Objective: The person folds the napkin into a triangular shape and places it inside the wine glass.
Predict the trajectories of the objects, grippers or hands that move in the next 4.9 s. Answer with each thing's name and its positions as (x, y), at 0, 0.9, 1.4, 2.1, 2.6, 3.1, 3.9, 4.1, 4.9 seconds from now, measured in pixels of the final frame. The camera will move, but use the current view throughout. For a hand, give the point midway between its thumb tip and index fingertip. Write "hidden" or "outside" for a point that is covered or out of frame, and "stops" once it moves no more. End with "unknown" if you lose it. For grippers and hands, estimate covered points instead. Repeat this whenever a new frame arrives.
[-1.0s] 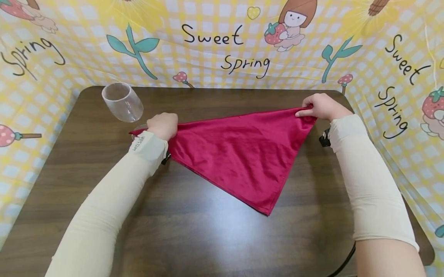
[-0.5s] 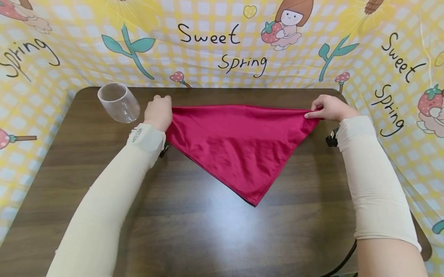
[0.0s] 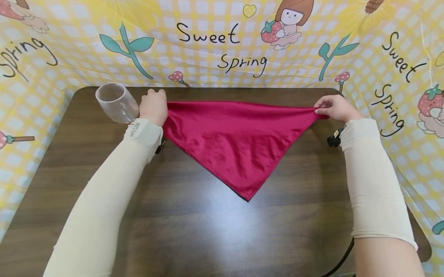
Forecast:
left hand: (155, 100) (161, 111) (164, 114) (186, 133) (210, 151) (223, 167) (227, 171) unknown
right hand: (306, 111) (305, 102) (296, 112) (281, 124) (259, 151) (250, 175) (246, 170) (246, 166) (248, 164)

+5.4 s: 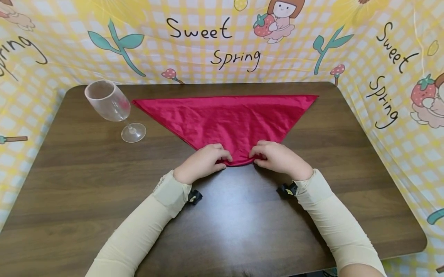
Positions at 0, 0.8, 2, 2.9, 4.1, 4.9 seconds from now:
left hand: (222, 164) (214, 152) (214, 151) (209, 157) (201, 158) (194, 142)
right hand: (245, 159) (244, 153) (243, 150) (252, 155) (252, 158) (257, 147)

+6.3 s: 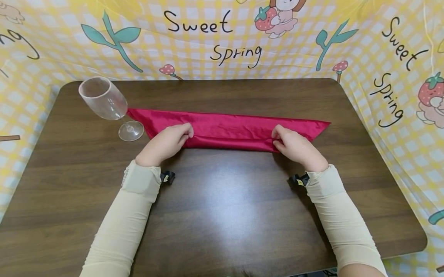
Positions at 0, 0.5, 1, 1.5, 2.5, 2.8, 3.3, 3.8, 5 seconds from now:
left hand: (184, 137) (184, 142) (181, 140) (182, 137) (180, 140) (179, 137) (172, 130) (171, 133) (164, 122)
right hand: (266, 141) (263, 145) (268, 140) (271, 139) (274, 143) (277, 138) (285, 135) (282, 138) (286, 128)

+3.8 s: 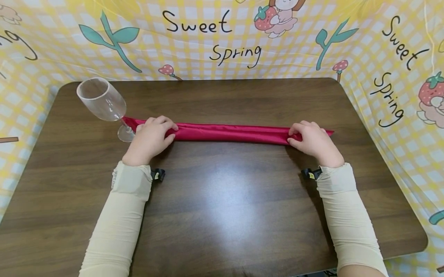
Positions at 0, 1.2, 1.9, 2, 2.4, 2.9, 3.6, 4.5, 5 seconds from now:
left hand: (170, 133) (163, 123) (157, 123) (157, 124) (158, 122) (193, 128) (222, 129) stops
right hand: (282, 138) (286, 128) (295, 129) (298, 129) (302, 132) (301, 131) (301, 131) (267, 134) (248, 140)

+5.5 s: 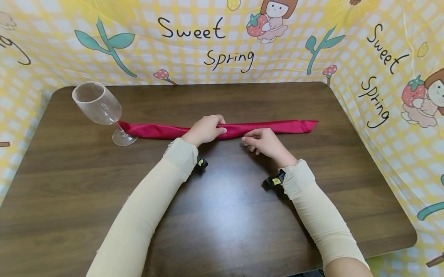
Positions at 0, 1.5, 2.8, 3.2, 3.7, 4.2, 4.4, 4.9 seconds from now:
red satin napkin: (226, 131) (225, 110) (219, 118) (222, 120) (229, 121) (227, 126) (229, 126) (234, 125)
left hand: (218, 129) (224, 99) (213, 93) (212, 95) (212, 94) (218, 94) (220, 98) (221, 117)
right hand: (235, 139) (232, 106) (222, 97) (222, 99) (226, 102) (226, 108) (227, 107) (235, 100)

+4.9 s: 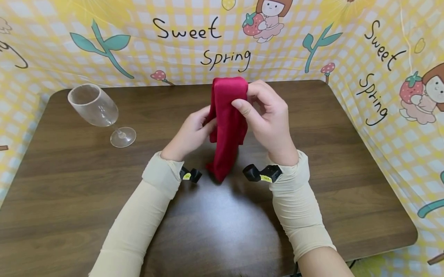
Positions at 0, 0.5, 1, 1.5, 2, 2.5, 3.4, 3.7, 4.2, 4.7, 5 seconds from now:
red satin napkin: (228, 125) (230, 122) (225, 127) (224, 127) (221, 128) (219, 130) (216, 138) (215, 135) (200, 119) (196, 104) (199, 105)
left hand: (216, 117) (215, 126) (206, 113) (211, 114) (209, 114) (204, 111) (190, 107) (186, 104) (170, 94) (163, 92) (159, 93)
right hand: (227, 100) (230, 98) (223, 105) (220, 105) (223, 99) (221, 101) (208, 110) (206, 107) (196, 116) (175, 129) (175, 124)

